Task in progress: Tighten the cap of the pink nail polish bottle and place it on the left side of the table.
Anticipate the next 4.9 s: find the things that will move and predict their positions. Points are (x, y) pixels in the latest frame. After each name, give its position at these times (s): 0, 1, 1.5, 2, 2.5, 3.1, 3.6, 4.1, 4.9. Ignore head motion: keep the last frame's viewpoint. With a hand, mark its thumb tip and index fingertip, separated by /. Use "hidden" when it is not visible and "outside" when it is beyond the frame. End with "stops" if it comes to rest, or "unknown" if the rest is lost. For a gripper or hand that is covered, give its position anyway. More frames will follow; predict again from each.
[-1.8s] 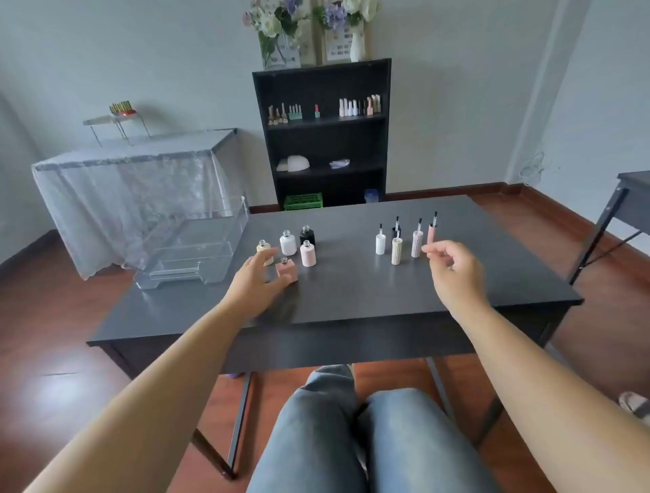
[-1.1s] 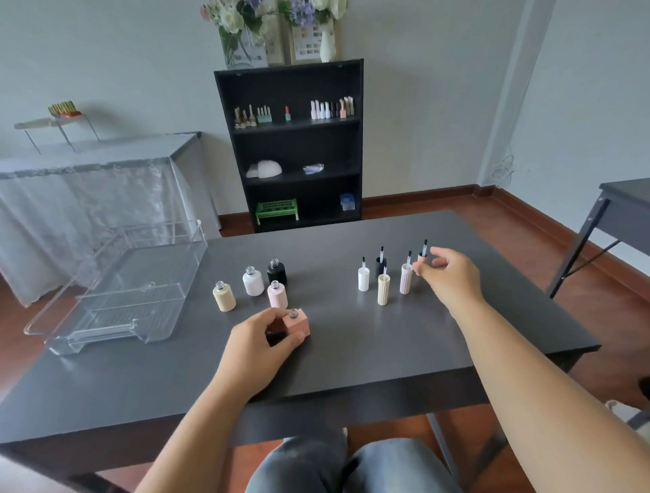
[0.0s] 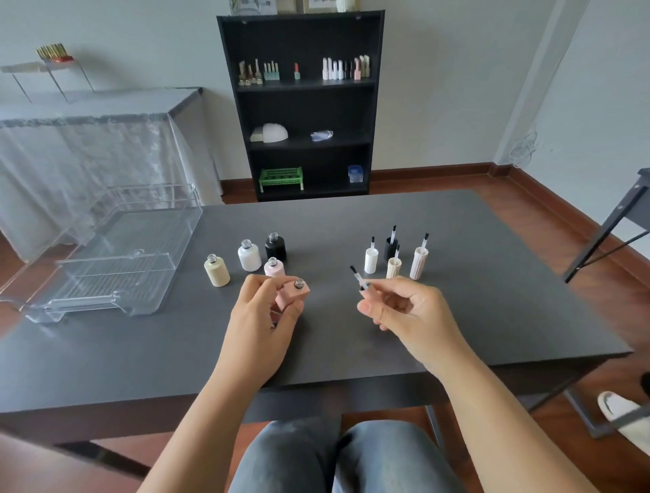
pink square nail polish bottle: (291, 294) (299, 301) (305, 305) (311, 311) stops
pink brush cap: (371, 294) (358, 299) (356, 299) (345, 306) stops
left hand: (298, 301)/(302, 282) (303, 310)/(310, 288) (306, 313)/(313, 290) (314, 322)/(319, 297) stops
right hand: (359, 302)/(359, 286) (345, 311)/(344, 290) (354, 311)/(341, 290) (353, 313)/(339, 299) (353, 300)/(337, 298) (347, 310)/(339, 305) (345, 317)/(340, 305) (346, 315)/(342, 292) (340, 320)/(337, 297)

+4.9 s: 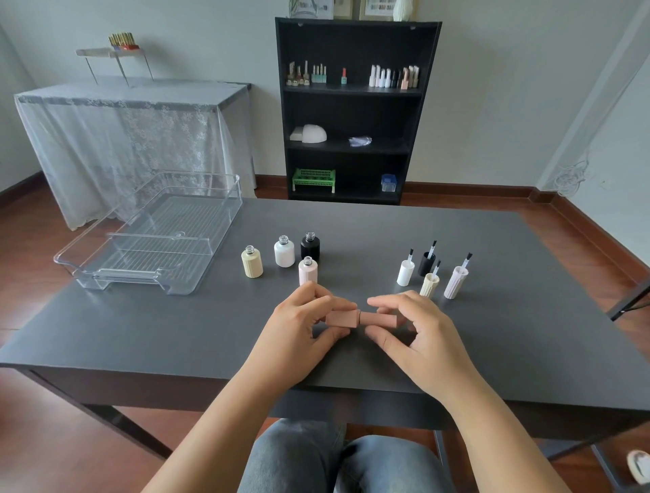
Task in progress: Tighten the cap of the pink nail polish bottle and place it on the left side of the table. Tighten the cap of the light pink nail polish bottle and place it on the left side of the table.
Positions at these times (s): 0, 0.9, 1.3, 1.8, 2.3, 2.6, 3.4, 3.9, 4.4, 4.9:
pink square nail polish bottle: (342, 319) (342, 315) (341, 318) (339, 314) (352, 226) (334, 211) (262, 213) stops
pink brush cap: (378, 320) (378, 314) (376, 307) (372, 303) (356, 205) (334, 193) (261, 191) stops
light pink nail polish bottle: (309, 271) (309, 271) (309, 271) (309, 271) (309, 271) (308, 276) (251, 274) (305, 279) (347, 287) (354, 284)
light pink ribbed brush cap: (456, 283) (456, 283) (456, 283) (456, 283) (456, 283) (456, 283) (456, 283) (456, 283) (456, 283) (480, 278)
left hand: (346, 327)/(354, 305) (348, 325)/(352, 304) (348, 327)/(347, 309) (345, 325)/(342, 306) (322, 279)/(301, 252) (322, 284)/(315, 269) (265, 282)/(259, 270) (313, 284)/(310, 267) (355, 296)/(355, 277) (355, 299)/(351, 280)
right hand: (370, 329)/(369, 304) (371, 318)/(369, 304) (373, 307)/(368, 296) (365, 300)/(363, 293) (348, 191)/(351, 203) (329, 186)/(333, 201) (254, 193)/(267, 185) (410, 156)/(411, 146) (456, 292)/(464, 266) (473, 277)/(474, 271)

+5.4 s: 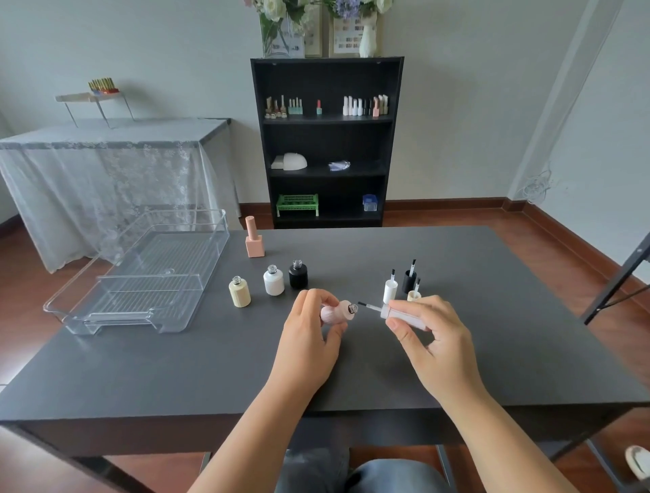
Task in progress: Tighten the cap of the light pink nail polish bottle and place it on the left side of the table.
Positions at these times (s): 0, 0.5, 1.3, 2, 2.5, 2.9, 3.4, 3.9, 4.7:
light pink nail polish bottle: (337, 313) (335, 314) (353, 319) (352, 325) (352, 329) stops
light pink ribbed brush cap: (404, 317) (396, 320) (391, 317) (392, 319) (391, 327) (391, 330) (392, 333) (392, 334) (390, 323)
left hand: (341, 322)/(338, 309) (340, 324)/(337, 310) (354, 329)/(360, 297) (359, 331)/(357, 315) (359, 341)/(364, 314) stops
right hand: (394, 320)/(391, 305) (388, 326)/(382, 311) (400, 324)/(384, 324) (397, 326)/(388, 305) (386, 323)/(379, 310) (384, 330)/(379, 324) (385, 332)/(380, 331) (383, 334)/(383, 334) (398, 324)/(392, 310)

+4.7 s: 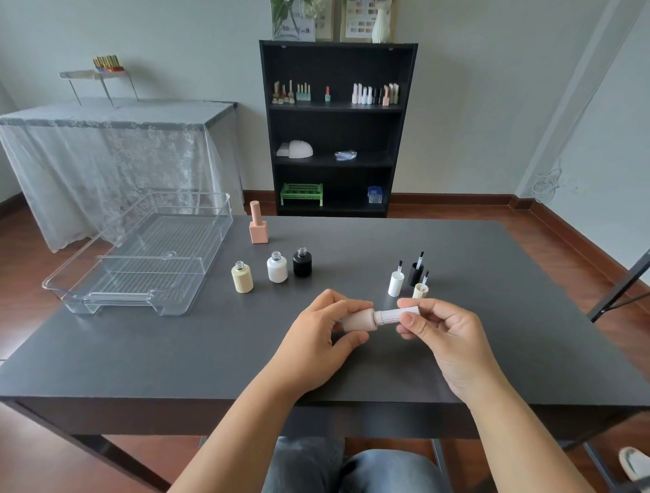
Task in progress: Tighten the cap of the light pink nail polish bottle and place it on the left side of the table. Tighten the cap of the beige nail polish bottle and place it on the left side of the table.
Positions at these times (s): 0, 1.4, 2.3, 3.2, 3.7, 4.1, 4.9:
light pink nail polish bottle: (359, 321) (292, 232) (255, 248) stops
light pink ribbed brush cap: (397, 315) (319, 218) (253, 224) stops
beige nail polish bottle: (242, 278) (240, 276) (226, 275) (270, 284) (325, 296) (323, 300) (325, 309)
beige ribbed brush cap: (419, 292) (419, 292) (419, 292) (419, 292) (404, 297) (382, 307) (379, 314)
left hand: (365, 333)/(374, 304) (249, 276)/(238, 256) (234, 274)/(231, 261) (281, 287)/(278, 274) (338, 304)/(333, 284) (333, 311)/(333, 291) (333, 319)/(335, 299)
right hand: (405, 316)/(399, 302) (320, 213)/(318, 211) (250, 222)/(247, 211) (424, 300)/(448, 275) (393, 312)/(399, 306) (375, 323)/(379, 310) (378, 324)/(380, 313)

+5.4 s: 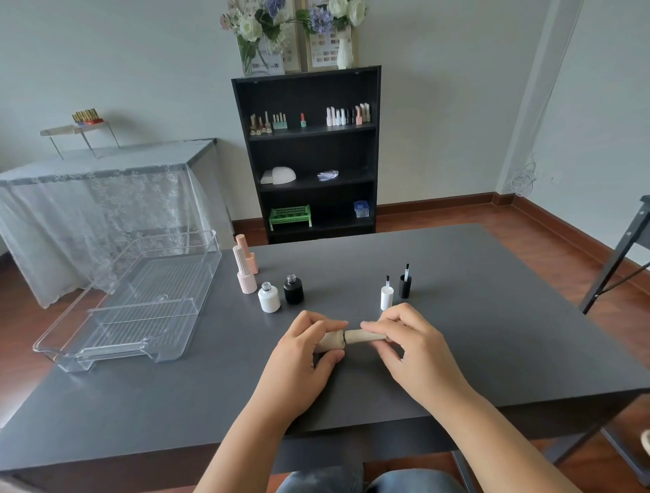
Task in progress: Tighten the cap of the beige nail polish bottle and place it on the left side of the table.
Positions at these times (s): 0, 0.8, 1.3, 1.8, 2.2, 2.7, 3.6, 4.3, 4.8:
beige nail polish bottle: (330, 341) (329, 341) (329, 345) (331, 348) (331, 349) (331, 350) (335, 348) (233, 299) (233, 301)
beige ribbed brush cap: (365, 335) (366, 334) (362, 342) (367, 337) (363, 342) (363, 343) (368, 341) (226, 279) (226, 277)
left hand: (341, 351)/(350, 325) (340, 339)/(342, 316) (340, 358)/(343, 320) (346, 358)/(351, 329) (345, 360)/(350, 330) (344, 361)/(352, 333) (347, 356)/(352, 332) (242, 299)/(230, 292) (251, 297)/(217, 276)
right hand: (375, 345)/(364, 326) (376, 342)/(361, 323) (372, 333)/(354, 328) (369, 346)/(358, 319) (371, 334)/(361, 324) (367, 340)/(359, 333) (363, 340)/(354, 332) (368, 337)/(359, 333) (380, 331)/(373, 328)

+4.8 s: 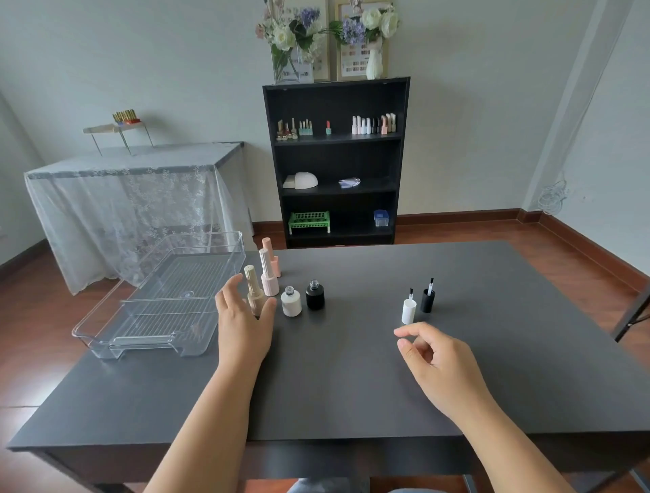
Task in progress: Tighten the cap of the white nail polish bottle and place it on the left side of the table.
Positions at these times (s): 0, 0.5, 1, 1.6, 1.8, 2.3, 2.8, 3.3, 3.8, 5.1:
white nail polish bottle: (291, 303) (291, 303) (295, 316) (306, 324) (309, 325) (325, 342) (325, 342) (330, 349) stops
white brush cap: (408, 311) (408, 311) (408, 311) (399, 326) (394, 329) (385, 335) (383, 342) (366, 345) (361, 347) (360, 349)
left hand: (273, 299)/(243, 277) (300, 318)/(285, 280) (300, 316)/(296, 300) (319, 326)/(304, 313) (323, 331)/(314, 311) (336, 353)/(332, 320) (336, 354)/(333, 321) (340, 364)/(341, 328) (348, 369)/(338, 343) (343, 364)/(337, 338)
right hand: (401, 344)/(394, 340) (405, 316)/(417, 297) (399, 316)/(406, 298) (389, 331)/(391, 322) (386, 338)/(381, 324) (377, 346)/(375, 327) (375, 352)/(369, 332) (368, 355)/(358, 337) (381, 347)/(360, 340) (367, 346)/(366, 342)

